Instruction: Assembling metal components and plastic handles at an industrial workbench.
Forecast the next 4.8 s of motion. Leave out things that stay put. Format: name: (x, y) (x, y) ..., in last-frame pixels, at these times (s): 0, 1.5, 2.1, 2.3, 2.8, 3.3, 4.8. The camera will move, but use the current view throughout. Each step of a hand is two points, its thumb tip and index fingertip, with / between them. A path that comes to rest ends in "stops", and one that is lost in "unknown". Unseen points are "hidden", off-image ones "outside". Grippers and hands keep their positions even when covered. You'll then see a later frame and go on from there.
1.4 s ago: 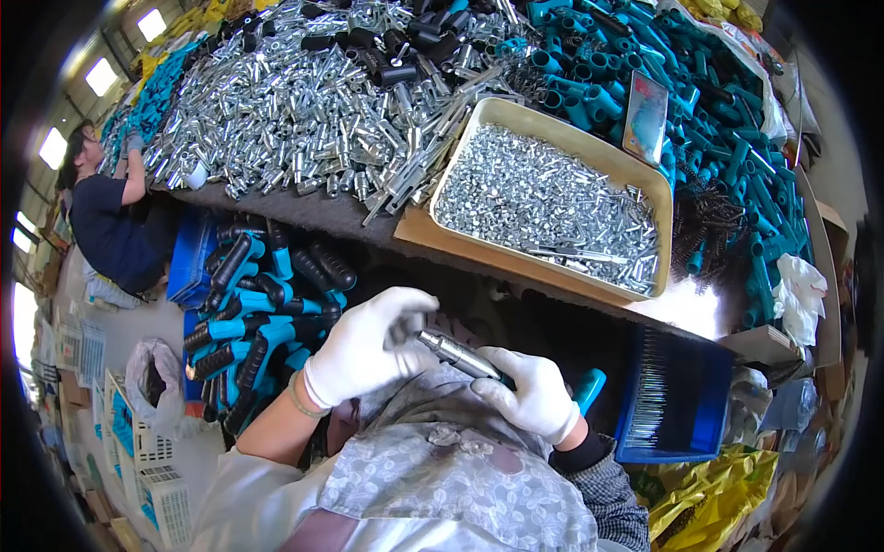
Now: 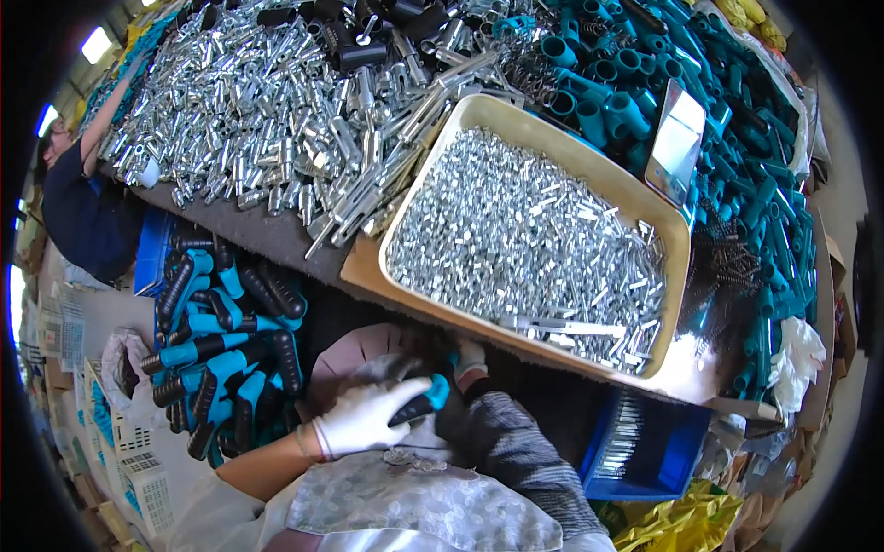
teal and black spray gun: (428, 396) hidden (414, 360) (226, 361) (95, 369) (107, 360) (179, 355)
left hand: (414, 430)/(425, 384) (437, 362)/(434, 344) (407, 378)/(412, 347) (220, 418)/(199, 348) (81, 416)/(64, 370) (93, 404)/(78, 351) (336, 250)/(334, 218)
right hand: (452, 342)/(454, 332) (436, 322)/(442, 311) (466, 323)/(458, 315) (514, 334)/(499, 331) (492, 341)/(482, 340) (491, 343)/(481, 342) (415, 371)/(403, 364)

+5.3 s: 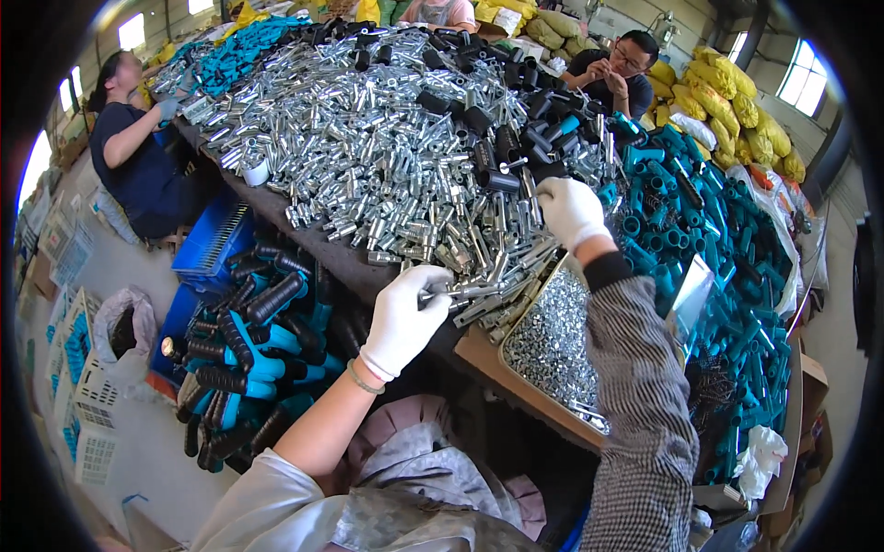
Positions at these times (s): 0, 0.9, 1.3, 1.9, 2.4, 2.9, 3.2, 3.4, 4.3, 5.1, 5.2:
slotted silver metal tube: hidden (629, 252) (518, 446) (498, 457) (479, 446) (485, 447) (504, 449) (500, 448) (506, 445) (484, 434) (477, 432)
slim silver metal stem: (463, 293) (462, 309) (469, 395) hidden hidden hidden hidden hidden hidden hidden hidden
dark coil spring: hidden hidden hidden hidden hidden (631, 316) (645, 365) (654, 390) (696, 389) (527, 468) (526, 460)
left hand: (443, 297)/(447, 277) (437, 338)/(444, 327) (479, 396)/(493, 403) (511, 479)/(509, 444) (476, 454)/(464, 416) (490, 452)/(484, 424) (505, 453)/(502, 429) (502, 447)/(499, 425) (492, 437)/(489, 413) (505, 459)/(516, 443) (503, 454)/(510, 437)
right hand: (538, 195)/(538, 197) (631, 254)/(625, 249) (518, 460)/(519, 435) (519, 470)/(500, 461) (605, 208)/(594, 192) (638, 331)/(641, 318) (637, 375)/(642, 372) (649, 387)/(651, 385) (696, 391)/(699, 380) (568, 497)/(521, 490) (564, 492)/(520, 483)

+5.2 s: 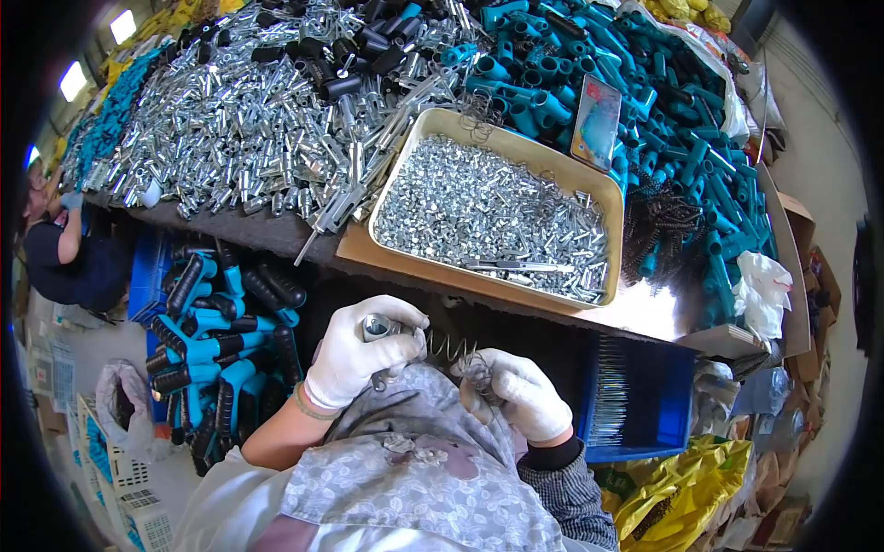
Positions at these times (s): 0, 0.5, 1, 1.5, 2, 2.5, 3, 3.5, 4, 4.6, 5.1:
slotted silver metal tube: (378, 328) (352, 336) (341, 360) (389, 342) (405, 338) (437, 373) (457, 405) (436, 391) (441, 393) (461, 375) (382, 343)
dark coil spring: (447, 346) (427, 381) (443, 381) (463, 350) (450, 383) (457, 379) (469, 407) (459, 389) (466, 390) (489, 364) (412, 321)
thin metal needle rod: hidden hidden hidden hidden hidden hidden hidden hidden hidden (519, 384) (431, 380)
left hand: (417, 346)/(421, 324) (403, 371)/(406, 349) (378, 414)/(390, 382) (434, 357)/(433, 329) (362, 292)/(373, 274) (420, 380)/(429, 360) (441, 420)/(455, 396) (430, 404)/(438, 380) (434, 406)/(444, 381) (453, 400)/(459, 361) (383, 369)/(379, 331)
right hand: (503, 375)/(461, 377) (457, 418)/(451, 386) (497, 373)/(491, 344) (520, 337)/(523, 301) (469, 392)/(459, 371) (484, 384)/(467, 369) (469, 425)/(469, 377) (607, 344)/(606, 341) (592, 318)/(602, 309) (534, 390)/(539, 380) (439, 389)/(435, 379)

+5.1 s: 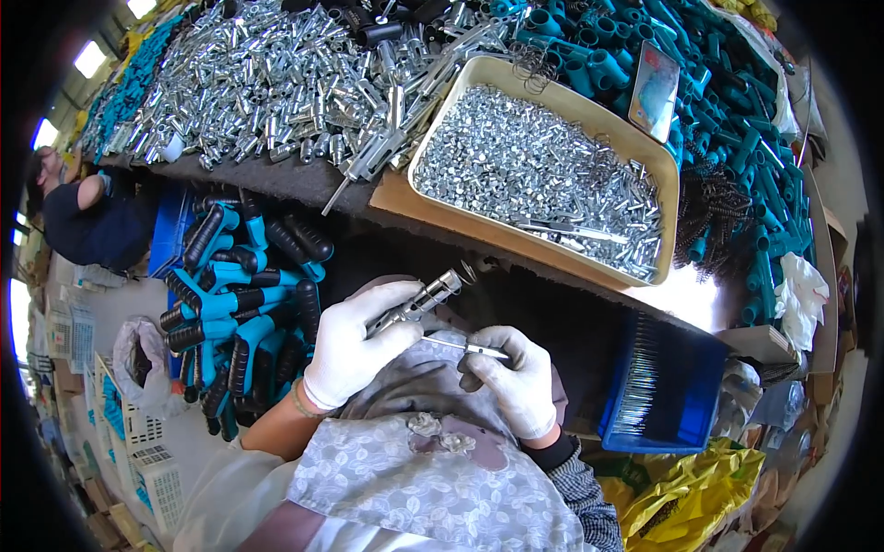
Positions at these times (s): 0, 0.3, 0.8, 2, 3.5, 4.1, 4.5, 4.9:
slotted silver metal tube: (416, 304) (407, 315) (424, 351) (441, 349) (469, 365) (438, 359) stops
dark coil spring: (452, 282) (448, 301) (465, 347) (479, 346) (497, 364) (467, 356) (479, 345) (477, 355)
thin metal needle rod: (466, 348) (515, 328) (507, 351) (506, 346) hidden hidden hidden hidden
teal plastic housing: hidden hidden hidden hidden hidden (731, 239) (693, 292) (564, 346)
left hand: (414, 332)/(413, 290) (409, 345)/(408, 301) (424, 374)/(429, 339) (440, 371)/(446, 337) (452, 382)/(462, 353) (432, 379)/(436, 350) (442, 371)/(447, 336) (438, 374)/(440, 339)
right hand: (473, 359)/(470, 347) (541, 345)/(537, 337) (511, 362)/(512, 348) (513, 381)/(513, 347) (686, 237)/(707, 238) (727, 240)/(740, 240) (727, 323)/(725, 300) (617, 360)/(612, 328)

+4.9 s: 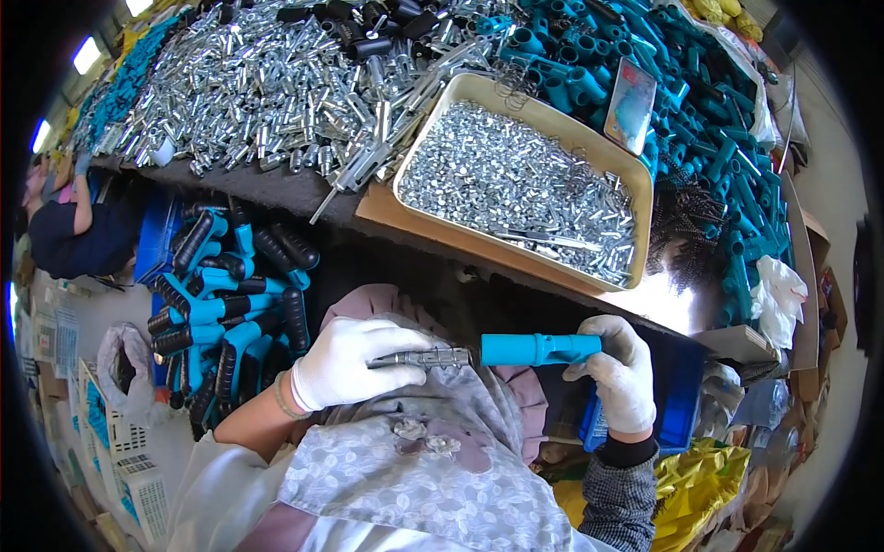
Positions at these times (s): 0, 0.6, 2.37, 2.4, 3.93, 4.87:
slotted silver metal tube: (421, 359) (414, 362) (452, 343) (453, 343) (443, 337) (449, 354)
dark coil spring: (456, 357) (455, 359) (471, 340) (470, 340) (461, 334) (472, 346)
teal plastic housing: (540, 349) (521, 373) (499, 342) (500, 342) (600, 235) (600, 235)
left hand: (419, 376)/(420, 343) (411, 380)/(414, 348) (434, 364)/(448, 338) (433, 363)/(446, 337) (418, 357)/(449, 321) (423, 376)/(454, 339)
right hand: (592, 359)/(586, 329) (520, 398)/(519, 368) (495, 336)/(479, 328) (494, 336)/(479, 328) (485, 329)/(454, 307) (509, 340)/(482, 315)

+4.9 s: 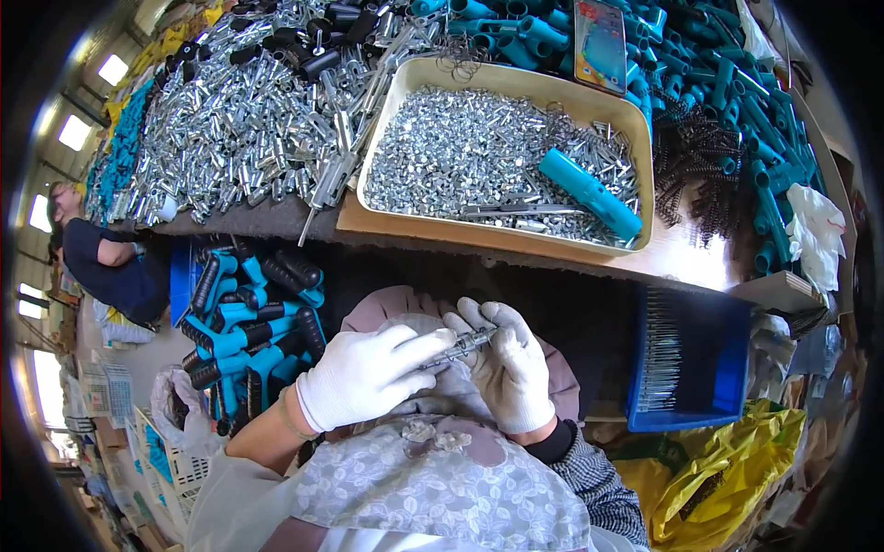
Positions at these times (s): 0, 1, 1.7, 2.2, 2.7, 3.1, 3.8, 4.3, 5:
slotted silver metal tube: (449, 352) (441, 359) (428, 364) (433, 353) (426, 355) (432, 350) (423, 347) (415, 342) (418, 388)
dark coil spring: (472, 341) (467, 346) (458, 345) (463, 340) (456, 344) (467, 334) (463, 329) (456, 322) hidden
teal plastic housing: (591, 195) (591, 195) (591, 195) (591, 195) (591, 195) (591, 195) (590, 178) (564, 280) (480, 383)
left hand: (426, 378)/(449, 336) (426, 383)/(438, 347) (410, 362)/(433, 346) (425, 376)/(427, 339) (421, 375)/(425, 343) (433, 368)/(432, 336) (424, 368)/(421, 334) (419, 362)/(413, 325) (447, 418)/(455, 366)
right hand: (511, 329)/(481, 305) (515, 333)/(485, 311) (498, 322)/(482, 317) (501, 320)/(485, 315) (490, 326)/(468, 316) (515, 311)/(488, 297) (596, 189)/(608, 169) (577, 300)/(576, 255) (484, 390)/(478, 353)

